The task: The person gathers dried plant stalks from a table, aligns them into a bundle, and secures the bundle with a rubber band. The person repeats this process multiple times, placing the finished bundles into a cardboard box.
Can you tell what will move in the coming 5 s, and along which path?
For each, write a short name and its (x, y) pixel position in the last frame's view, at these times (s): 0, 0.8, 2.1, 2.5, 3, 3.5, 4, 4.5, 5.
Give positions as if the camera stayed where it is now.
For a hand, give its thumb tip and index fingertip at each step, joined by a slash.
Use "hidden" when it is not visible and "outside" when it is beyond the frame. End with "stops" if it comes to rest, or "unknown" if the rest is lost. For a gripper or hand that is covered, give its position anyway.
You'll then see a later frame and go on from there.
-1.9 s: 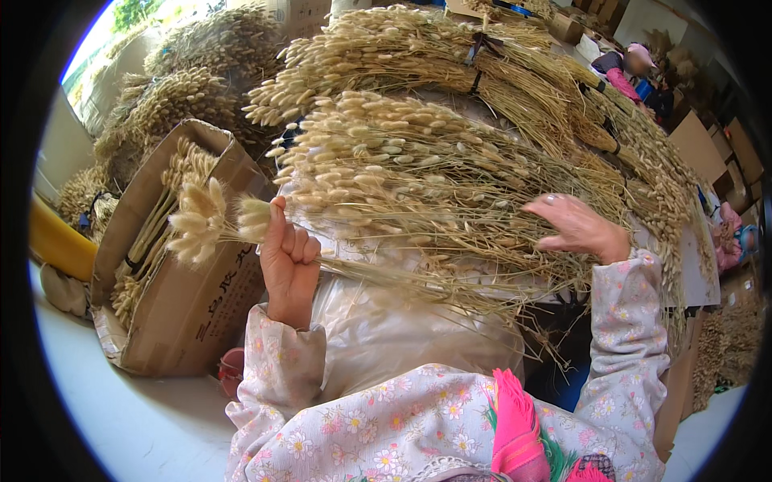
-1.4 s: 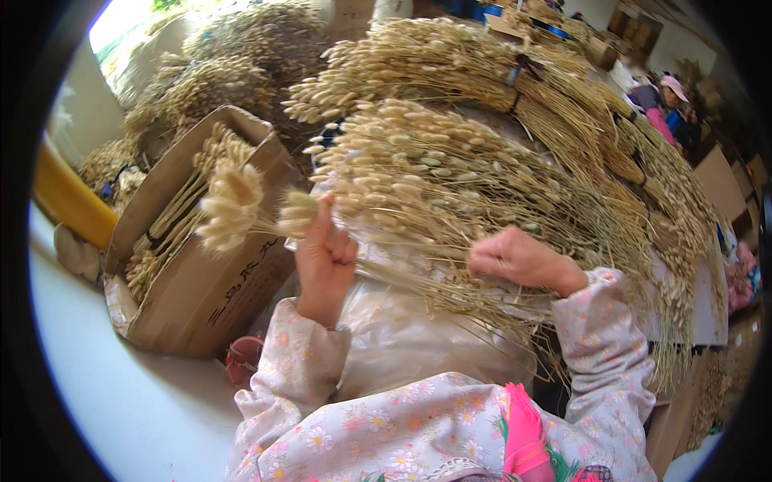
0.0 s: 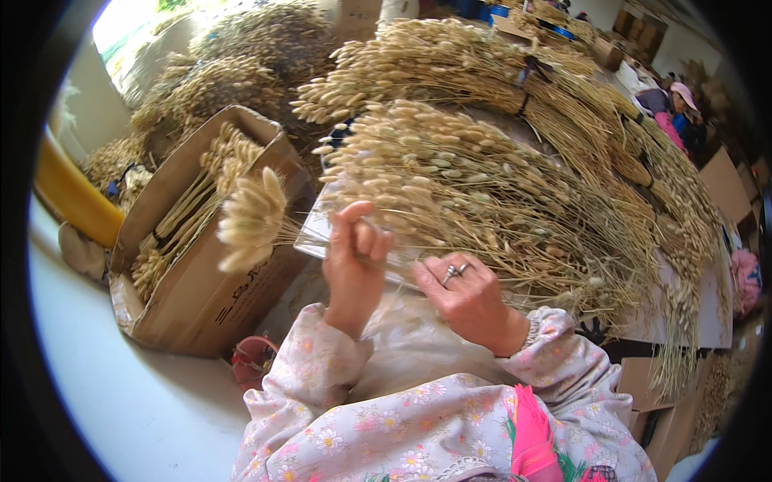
bunch of dried bunny tail grass: (393, 272) (391, 279) (394, 281) (388, 280) (383, 284) (385, 283) (387, 280) stops
left hand: (328, 213)/(365, 206) (334, 222)/(355, 246) (353, 222)/(367, 218) (346, 222)/(360, 217) (342, 233)/(354, 229) (348, 230)/(359, 224) (357, 223)/(369, 211) (352, 215)/(362, 218) (367, 223)/(361, 244)
right hand: (430, 288)/(419, 266) (451, 197)/(456, 194) (498, 236)/(499, 232) (491, 221)/(483, 226) (516, 210)/(520, 207) (436, 200)/(443, 199) (433, 229)/(435, 228) (395, 213)/(391, 206) (352, 220)/(362, 212)

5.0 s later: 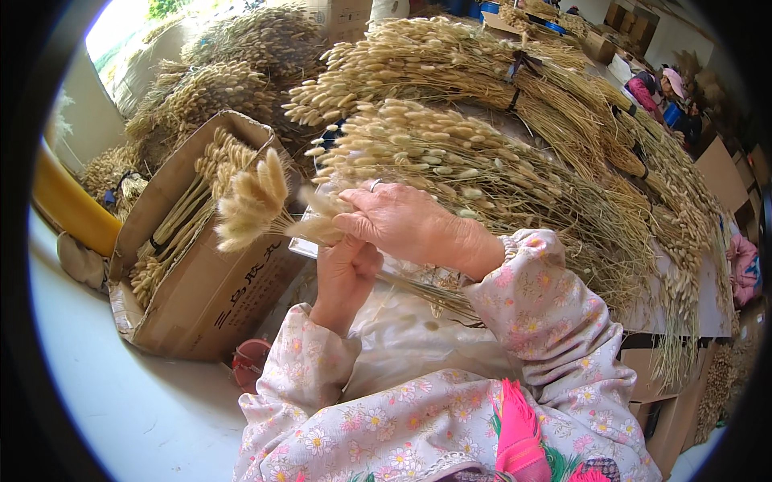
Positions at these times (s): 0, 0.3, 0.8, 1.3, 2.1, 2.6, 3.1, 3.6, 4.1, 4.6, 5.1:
bunch of dried bunny tail grass: (384, 276) (387, 277) (371, 276) (380, 279) (367, 294) (344, 295) (340, 289) (318, 287) (322, 296) (333, 276) (334, 278)
left hand: (358, 222)/(352, 243) (359, 229)/(362, 224) (320, 222)/(333, 218) (333, 226)/(347, 222) (306, 249)/(321, 250) (275, 257)/(287, 258) (278, 250)/(286, 248) (252, 250)/(258, 247) (252, 262)/(263, 263) (290, 224)/(304, 221) (289, 223)/(306, 217)
right hand: (342, 219)/(353, 211) (337, 209)/(347, 180) (386, 243)/(386, 235) (482, 263)/(484, 261) (464, 285)/(472, 261) (547, 276)/(547, 281) (599, 286)/(599, 286) (624, 306)/(625, 279) (358, 300)/(362, 272) (485, 309)/(496, 304) (412, 278)/(401, 282)

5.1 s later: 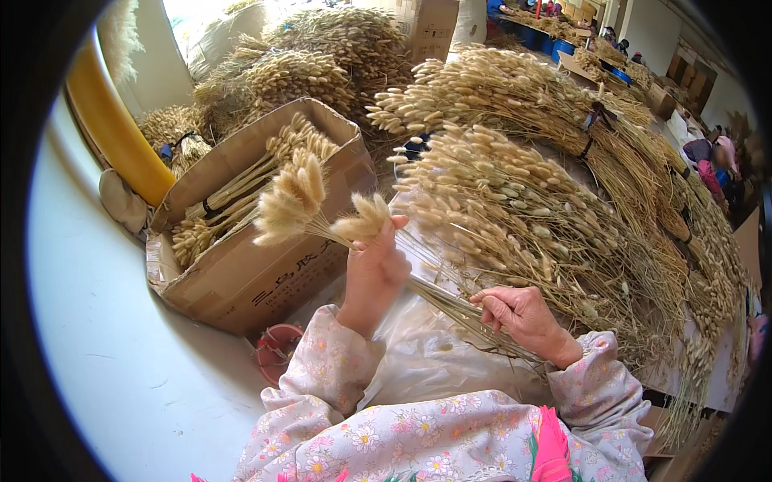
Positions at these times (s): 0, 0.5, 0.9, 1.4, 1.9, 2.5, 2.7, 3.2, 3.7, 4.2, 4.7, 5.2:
bunch of dried bunny tail grass: (415, 283) (422, 287) (424, 288) (424, 289) (432, 294) (425, 281) (432, 282) (414, 285) (419, 298) (415, 295) (428, 314) (411, 298)
left hand: (384, 222)/(400, 220) (390, 224)/(409, 222) (395, 228)/(412, 214) (397, 229)/(409, 230) (368, 248)/(428, 217) (431, 276)/(446, 218) (432, 261)/(441, 226) (360, 229)/(394, 211) (364, 239)/(380, 254) (361, 235)/(374, 255) (377, 247)/(390, 269) (360, 224)/(371, 251)
right hand: (486, 298)/(473, 300) (483, 297)/(472, 295) (487, 295)/(478, 291) (487, 297)/(479, 294) (488, 295)/(475, 304) (441, 291)/(438, 291) (448, 288)/(451, 288) (430, 307)/(438, 297) (440, 307)/(453, 286) (512, 344)/(520, 319) (524, 421)/(526, 402) (562, 406)/(566, 397)

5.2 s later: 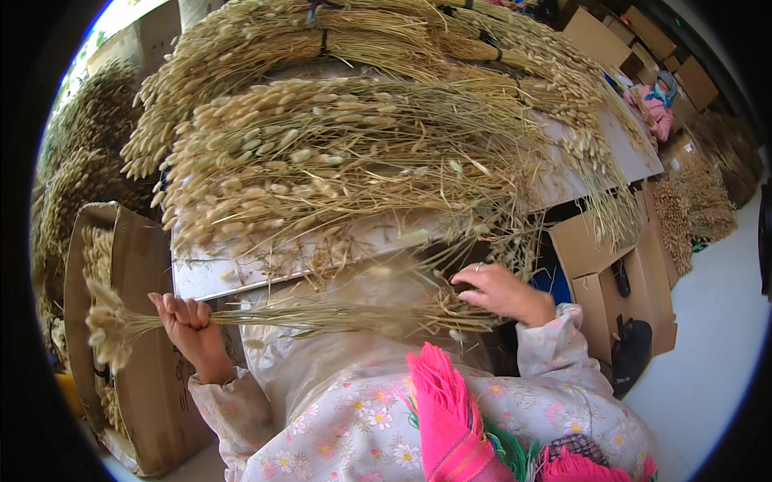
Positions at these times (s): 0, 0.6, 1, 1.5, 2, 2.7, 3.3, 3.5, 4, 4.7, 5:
bunch of dried bunny tail grass: (235, 318) (245, 326) (248, 323) (247, 323) (246, 322) (245, 321) (246, 297) (263, 282) (257, 296) (255, 314) (254, 308)
left hand: (151, 298)/(171, 313) (161, 304)/(182, 323) (163, 301)/(185, 320) (165, 301)/(187, 319) unknown
right hand: (461, 295)/(458, 282) (458, 222)/(460, 207) (476, 179)/(478, 168) (445, 114)/(445, 104) (432, 171)/(433, 171) (406, 166)/(405, 159) (320, 85)/(328, 117) (234, 213)/(247, 211) (397, 219)/(404, 224) (302, 297)/(296, 275) (407, 217)/(394, 210)

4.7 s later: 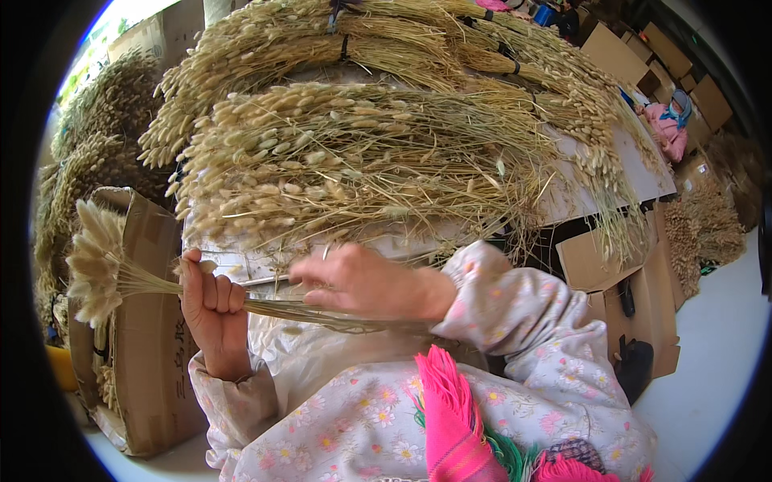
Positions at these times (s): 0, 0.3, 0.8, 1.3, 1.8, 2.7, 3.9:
bunch of dried bunny tail grass: (259, 307) (259, 302) (254, 304) (255, 310) (262, 305) (281, 271) (305, 289)
left hand: (182, 263)/(193, 251) (178, 261)/(193, 235) (175, 265)/(187, 243) (168, 271)/(182, 265) (184, 264)/(196, 257) (218, 214)/(226, 194) (229, 234)/(243, 217)
right hand: (307, 293)/(302, 272) (414, 223)/(403, 216) (630, 182)/(627, 188) (581, 148)/(579, 143) (424, 205)/(424, 201) (463, 198)/(459, 199) (369, 247)/(363, 232)

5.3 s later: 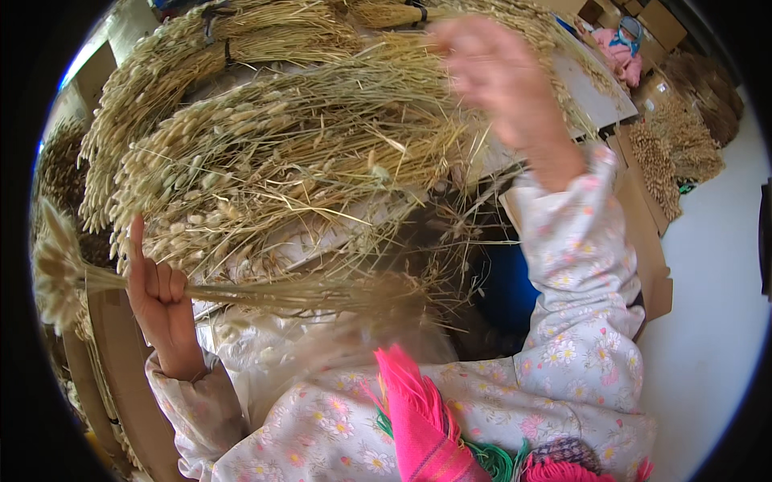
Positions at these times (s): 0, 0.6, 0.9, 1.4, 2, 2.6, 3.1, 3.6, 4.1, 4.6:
bunch of dried bunny tail grass: (207, 292) (209, 283) (210, 294) (224, 296) (231, 368) (234, 397) (229, 365) (230, 346) (220, 342) (224, 335)
left hand: (134, 254)/(139, 219) (135, 244)/(145, 224) (141, 265)/(147, 248) (162, 246)/(176, 232) (157, 370)/(184, 389) (191, 433)/(221, 440) (180, 337)/(187, 328) (179, 303)/(195, 285) (159, 310)/(165, 292) (164, 300)/(174, 288)
right hand: (465, 52)/(446, 42) (282, 235)/(298, 239) (433, 241)/(441, 246) (259, 252)/(252, 219) (542, 99)/(544, 99) (325, 282)/(325, 281) (270, 276)/(274, 277) (226, 305)/(225, 298) (311, 285)/(307, 280) (401, 271)/(404, 266)

